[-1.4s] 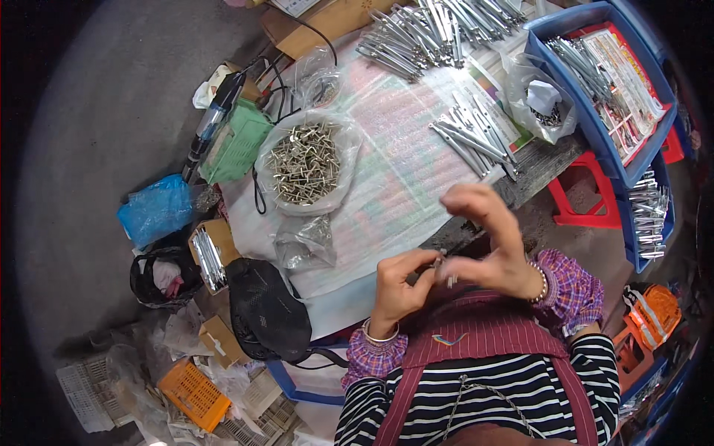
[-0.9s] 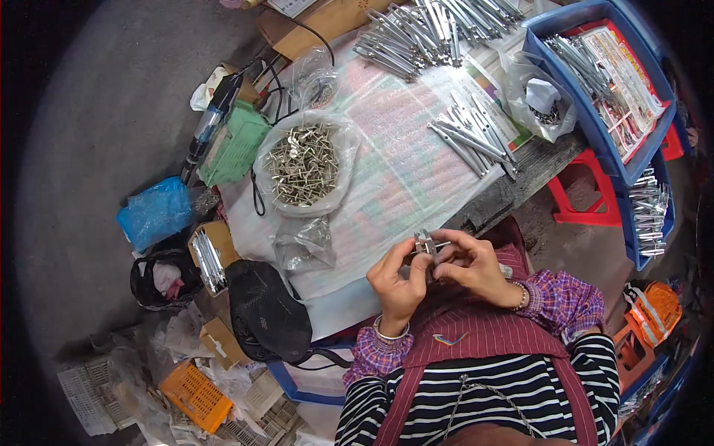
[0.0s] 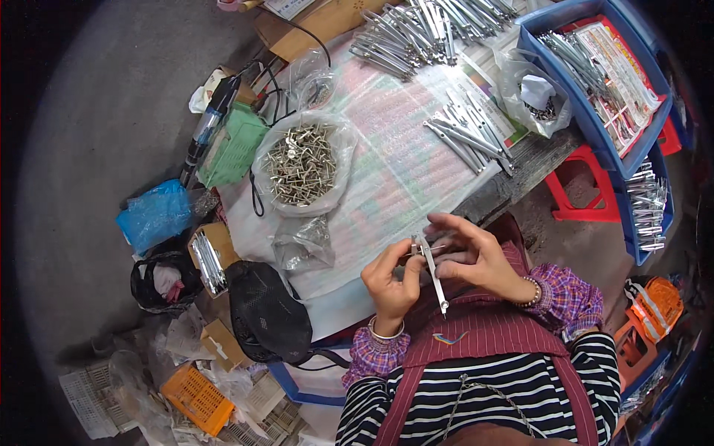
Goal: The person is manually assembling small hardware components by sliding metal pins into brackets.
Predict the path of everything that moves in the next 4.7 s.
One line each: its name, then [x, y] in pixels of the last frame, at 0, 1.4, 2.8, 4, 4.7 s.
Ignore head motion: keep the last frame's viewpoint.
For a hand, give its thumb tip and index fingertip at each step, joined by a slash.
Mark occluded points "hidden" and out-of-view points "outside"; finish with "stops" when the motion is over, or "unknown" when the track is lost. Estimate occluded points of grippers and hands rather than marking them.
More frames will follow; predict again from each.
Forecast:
silver metal compass leg: [434, 274] [446, 279] [425, 229] [415, 200] [422, 199]
silver metal compass leg: [416, 248] [430, 278] [411, 223] [386, 239] [393, 230]
threaded pin with thumbwheel: [424, 249] [441, 278] [419, 220] [378, 231] [398, 226]
left hand: [417, 255]/[412, 244] [443, 280]/[437, 276] [414, 231]/[409, 214] [382, 234]/[377, 220] [393, 230]/[386, 215]
right hand: [438, 276]/[432, 217] [457, 299]/[452, 289] [426, 228]/[424, 216] [420, 203]/[415, 193] [407, 235]/[399, 211]

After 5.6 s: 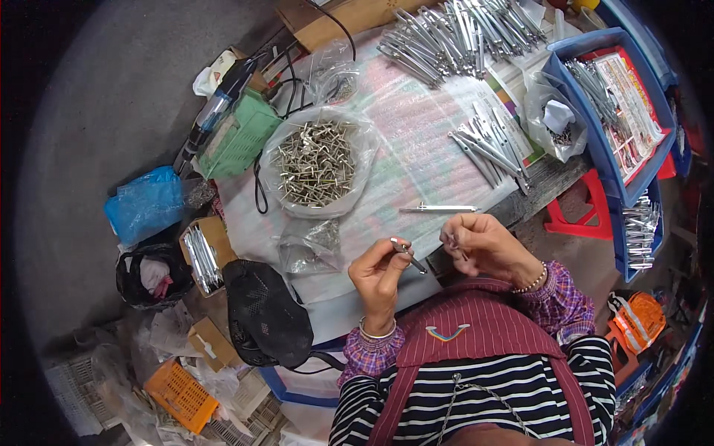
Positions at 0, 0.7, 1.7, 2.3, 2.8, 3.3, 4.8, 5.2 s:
silver metal compass leg: [441, 209] [441, 209] [441, 209] [429, 208] [447, 239] [443, 250] [446, 256] [450, 252]
silver metal compass leg: [408, 255] [421, 259] [416, 269] [375, 255] [397, 247] [410, 254] [399, 252] [411, 268]
threaded pin with thumbwheel: [448, 239] [449, 250] [424, 268] [389, 257] [411, 261] [425, 246] [418, 250] [429, 258]
left hand: [407, 251]/[404, 242] [418, 258]/[416, 248] [420, 266]/[418, 258] [373, 252]/[371, 243] [407, 246]/[408, 242] [426, 249]/[423, 244] [413, 251]/[405, 244] [428, 262]/[424, 250]
right hand: [459, 233]/[450, 241] [449, 261]/[446, 246] [444, 284]/[438, 265] [437, 221]/[434, 199] [444, 230]/[434, 232] [443, 243]/[431, 240] [446, 251]/[435, 245] [451, 245]/[440, 240]

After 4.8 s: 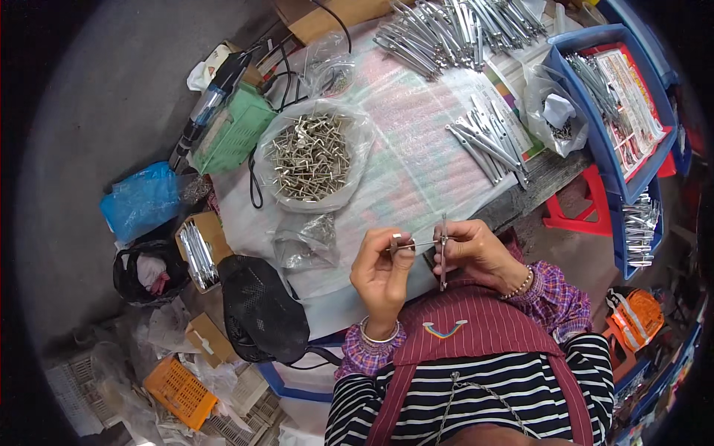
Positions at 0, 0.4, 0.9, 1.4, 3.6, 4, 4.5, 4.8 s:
silver metal compass leg: [443, 251] [447, 247] [447, 239] [446, 243] [432, 253] [446, 282] [439, 286] [438, 287]
silver metal compass leg: [395, 246] [407, 263] [415, 263] [420, 242] [417, 248] [430, 280] [421, 256] [421, 268]
threaded pin with thumbwheel: [414, 244] [426, 253] [432, 255] [437, 240] [429, 253] [439, 289] [429, 261] [430, 267]
left hand: [409, 245]/[401, 238] [425, 257]/[420, 245] [428, 257]/[427, 246] [427, 255]/[418, 236] [423, 255]/[420, 244] [430, 291]/[433, 276] [419, 266]/[417, 254] [422, 271]/[418, 262]
right hand: [443, 245]/[432, 240] [448, 239]/[437, 235] [447, 248]/[445, 241] [447, 245]/[442, 236] [442, 262]/[439, 235] [463, 244]/[458, 231] [435, 299]/[439, 233] [441, 296]/[438, 250]

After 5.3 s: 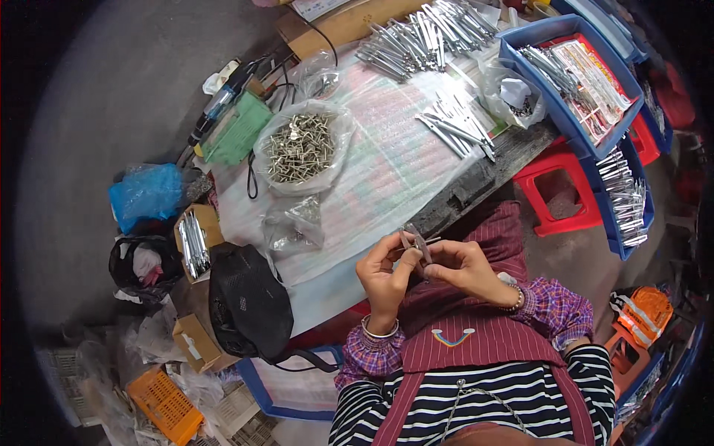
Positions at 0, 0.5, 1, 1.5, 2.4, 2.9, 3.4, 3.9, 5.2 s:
silver metal compass leg: [422, 246] [409, 209] [406, 207] [403, 215] [408, 216] [408, 218] [418, 230] [419, 236] [407, 218]
silver metal compass leg: [409, 248] [394, 205] [391, 203] [388, 213] [399, 219] [401, 223] [404, 247] [407, 222] [394, 211]
threaded pin with thumbwheel: [417, 246] [401, 211] [400, 209] [398, 223] [405, 222] [407, 223] [411, 229] [412, 221] [401, 220]
left hand: [414, 249]/[409, 235] [399, 209]/[393, 192] [401, 206]/[395, 195] [390, 201]/[389, 209] [399, 202]/[399, 215] [393, 204]/[400, 214] [401, 227]/[406, 227] [404, 226]/[405, 221] [398, 210]/[396, 207]
right hand: [426, 268]/[420, 254] [417, 231]/[411, 224] [414, 230]/[411, 221] [411, 234]/[406, 224] [417, 235]/[411, 226] [419, 232]/[413, 224] [436, 225]/[427, 213] [415, 228]/[411, 167] [410, 241]/[409, 236]

